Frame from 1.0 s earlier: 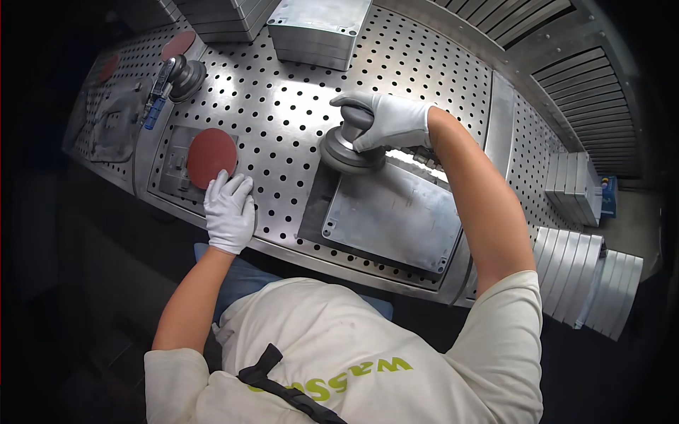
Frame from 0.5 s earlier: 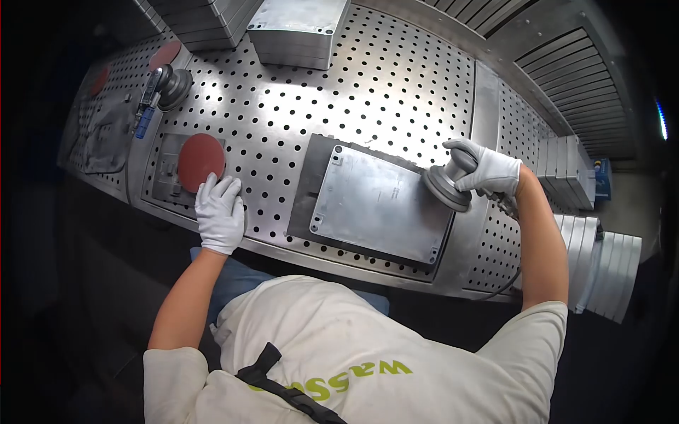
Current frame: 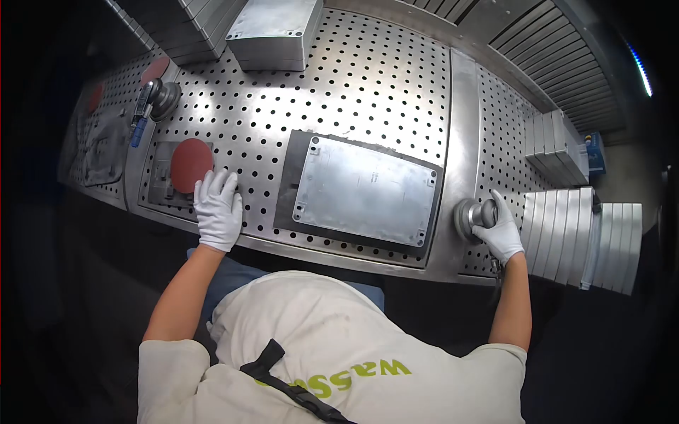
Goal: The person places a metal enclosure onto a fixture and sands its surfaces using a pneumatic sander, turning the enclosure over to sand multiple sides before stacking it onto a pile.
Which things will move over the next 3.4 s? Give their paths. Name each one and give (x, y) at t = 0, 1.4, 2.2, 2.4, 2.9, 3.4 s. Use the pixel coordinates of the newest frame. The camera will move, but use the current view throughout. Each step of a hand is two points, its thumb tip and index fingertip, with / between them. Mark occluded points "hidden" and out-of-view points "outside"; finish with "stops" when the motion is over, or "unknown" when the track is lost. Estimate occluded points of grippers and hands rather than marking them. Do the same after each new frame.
rectangular metal enclosure: (366, 191) (382, 224) (379, 245) (365, 231) (353, 219) (339, 134)
left hand: (239, 195)/(236, 174) (338, 219)/(345, 185) (341, 256)/(345, 206) (340, 205)/(330, 177) (293, 179)/(303, 188) (245, 126)/(269, 125)
right hand: (475, 229)/(493, 191) (471, 222)/(500, 203) (478, 232)/(506, 211) (452, 253)/(461, 241) (370, 259)/(363, 253) (357, 176)/(357, 167)

